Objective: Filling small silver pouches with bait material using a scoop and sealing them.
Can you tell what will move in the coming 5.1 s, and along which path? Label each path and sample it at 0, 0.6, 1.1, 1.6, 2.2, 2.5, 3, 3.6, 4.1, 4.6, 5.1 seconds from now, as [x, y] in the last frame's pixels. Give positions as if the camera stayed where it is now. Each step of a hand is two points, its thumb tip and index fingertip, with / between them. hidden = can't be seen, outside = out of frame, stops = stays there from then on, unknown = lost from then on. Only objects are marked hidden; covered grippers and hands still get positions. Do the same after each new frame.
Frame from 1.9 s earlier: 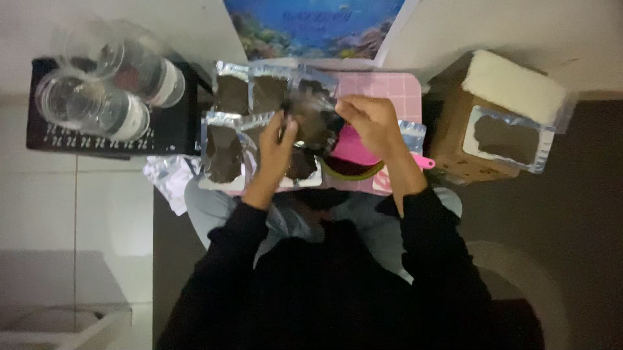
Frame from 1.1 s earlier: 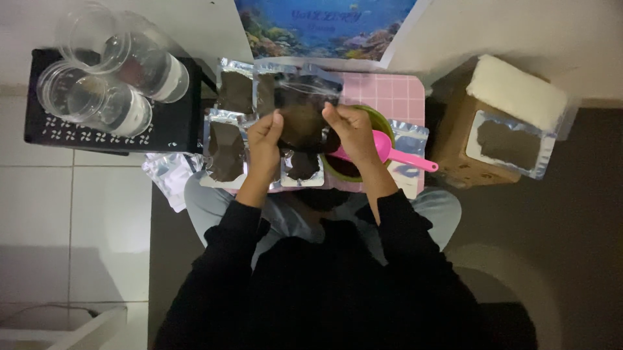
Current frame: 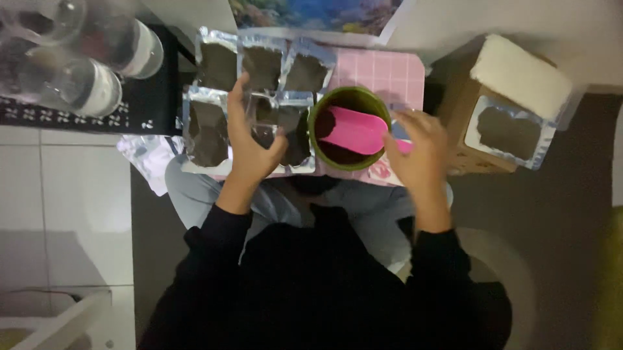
silver zip pouch of bait: [263, 124] [277, 128] [281, 125] [283, 128] [282, 128] [287, 127] [297, 131] [303, 133] stops
pink plastic scoop: [362, 133] [366, 131] [380, 133] [370, 127] [369, 119] [367, 121] [379, 135] [370, 139] [373, 139] [375, 138] [380, 139]
left hand: [284, 129]/[243, 75] [289, 146]/[276, 88] [291, 141]/[281, 89] [300, 136]/[282, 91] [299, 140]/[280, 95] [299, 151]/[288, 94] [305, 151]/[303, 94] [308, 159]/[311, 96] [310, 156]/[310, 97] [313, 153]/[311, 95] [315, 154]/[313, 94]
right hand: [383, 135]/[391, 116] [383, 156]/[389, 140] [390, 164]/[399, 156] [378, 159]/[389, 152] [376, 151]/[386, 139] [377, 151]/[387, 140] [408, 155]/[418, 143] [410, 150]/[410, 142] [411, 151]/[410, 144] stops

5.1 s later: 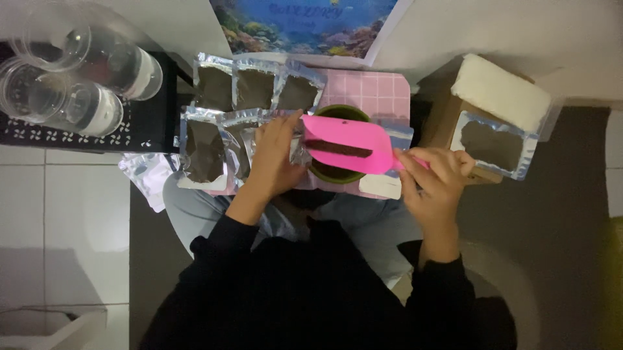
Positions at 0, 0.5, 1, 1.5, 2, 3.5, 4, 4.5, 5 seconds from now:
left hand: [307, 167]/[302, 111] [308, 164]/[302, 111] [301, 169]/[302, 110] [306, 163]/[301, 109] [308, 162]/[301, 108] [314, 157]/[299, 103] [314, 153]/[296, 101] stops

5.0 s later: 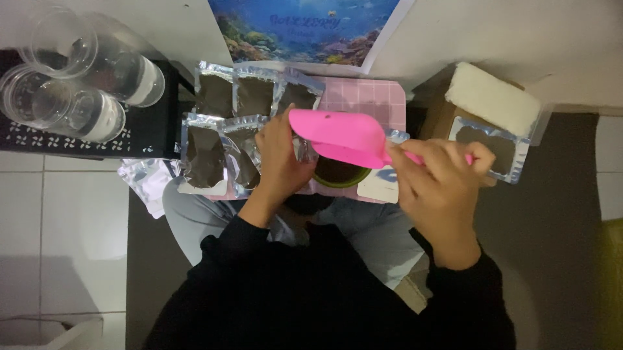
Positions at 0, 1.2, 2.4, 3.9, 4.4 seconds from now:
silver zip pouch of bait: [303, 149] [304, 148] [281, 161] stops
pink plastic scoop: [347, 139] [352, 139] [350, 156] [340, 148] [341, 146]
left hand: [317, 153]/[295, 104] [323, 153]/[299, 105] [302, 174]/[273, 127] [304, 167]/[277, 127] [305, 169]/[277, 129]
right hand: [399, 153]/[386, 153] [399, 153]/[394, 146] [375, 174]/[376, 160] [364, 176]/[370, 163] [367, 176]/[372, 161]

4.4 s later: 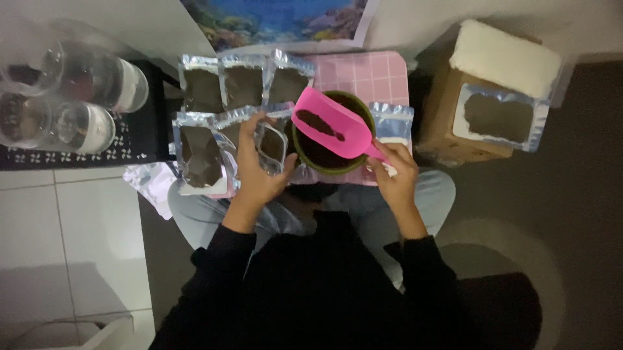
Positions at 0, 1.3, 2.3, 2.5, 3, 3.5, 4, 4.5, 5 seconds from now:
silver zip pouch of bait: [272, 147] [289, 138] [289, 137] [289, 137] [288, 137] [289, 137] [294, 138] stops
pink plastic scoop: [339, 126] [354, 133] [349, 138] [348, 139] [348, 139] [347, 138] [347, 135] stops
left hand: [299, 155]/[264, 114] [308, 155]/[289, 104] [309, 154]/[289, 101] [309, 152]/[289, 101] [307, 150]/[288, 99] [309, 152]/[289, 99] [313, 147]/[291, 98] stops
right hand: [368, 156]/[372, 140] [401, 156]/[407, 139] [400, 158]/[399, 147] [401, 160]/[399, 147] [401, 159]/[400, 148] [401, 160]/[399, 147] [402, 158]/[401, 149] [404, 157]/[397, 151] [403, 158]/[396, 152]

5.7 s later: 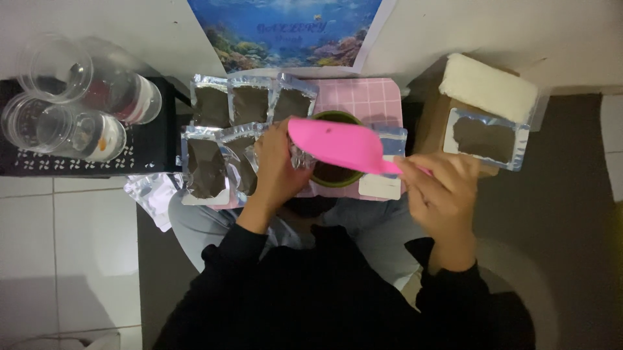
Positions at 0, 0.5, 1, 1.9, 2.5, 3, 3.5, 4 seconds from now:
silver zip pouch of bait: [299, 157] [299, 161] [285, 147] [278, 166] stops
pink plastic scoop: [346, 148] [343, 152] [371, 139] [358, 142] [356, 149] [358, 152] [350, 144] [348, 144]
left hand: [317, 161]/[296, 115] [315, 165]/[295, 117] [307, 157]/[274, 112] [302, 176]/[268, 137] [301, 171]/[262, 135] [297, 167]/[259, 135] [298, 169]/[265, 138] [301, 170]/[265, 137]
right hand: [402, 167]/[393, 163] [400, 169]/[390, 168] [425, 165]/[428, 155] [394, 155]/[390, 142] [385, 166]/[389, 153] [390, 178]/[397, 164] [374, 176]/[381, 162] [374, 175]/[381, 161]

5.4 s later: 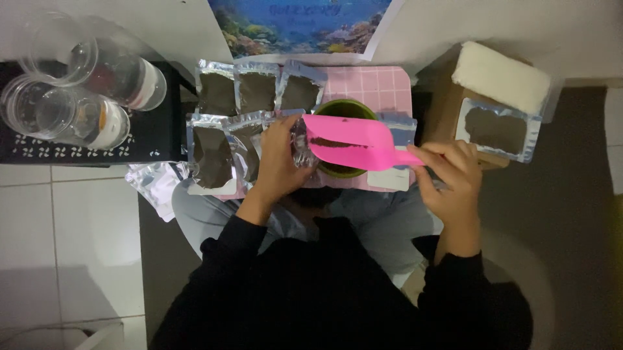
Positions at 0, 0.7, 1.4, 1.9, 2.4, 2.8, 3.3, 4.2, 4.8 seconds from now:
silver zip pouch of bait: [301, 146] [301, 147] [300, 146] [302, 145] [301, 147] [300, 147] [275, 152] stops
pink plastic scoop: [357, 144] [354, 145] [355, 144] [355, 142] [350, 142] [350, 142] [380, 144] [355, 145] [362, 143]
left hand: [319, 164]/[303, 116] [317, 161]/[303, 114] [317, 159]/[301, 114] [318, 161]/[302, 112] [321, 155]/[303, 112] [321, 156]/[302, 114] [298, 164]/[264, 122] [298, 164]/[268, 127] [301, 161]/[269, 123]
right hand: [411, 159]/[406, 148] [412, 158]/[406, 147] [413, 156]/[407, 150] [416, 156]/[410, 151] [411, 156]/[399, 149] [413, 160]/[402, 149] [421, 158]/[411, 146] [385, 167]/[387, 153] [389, 175]/[395, 162]

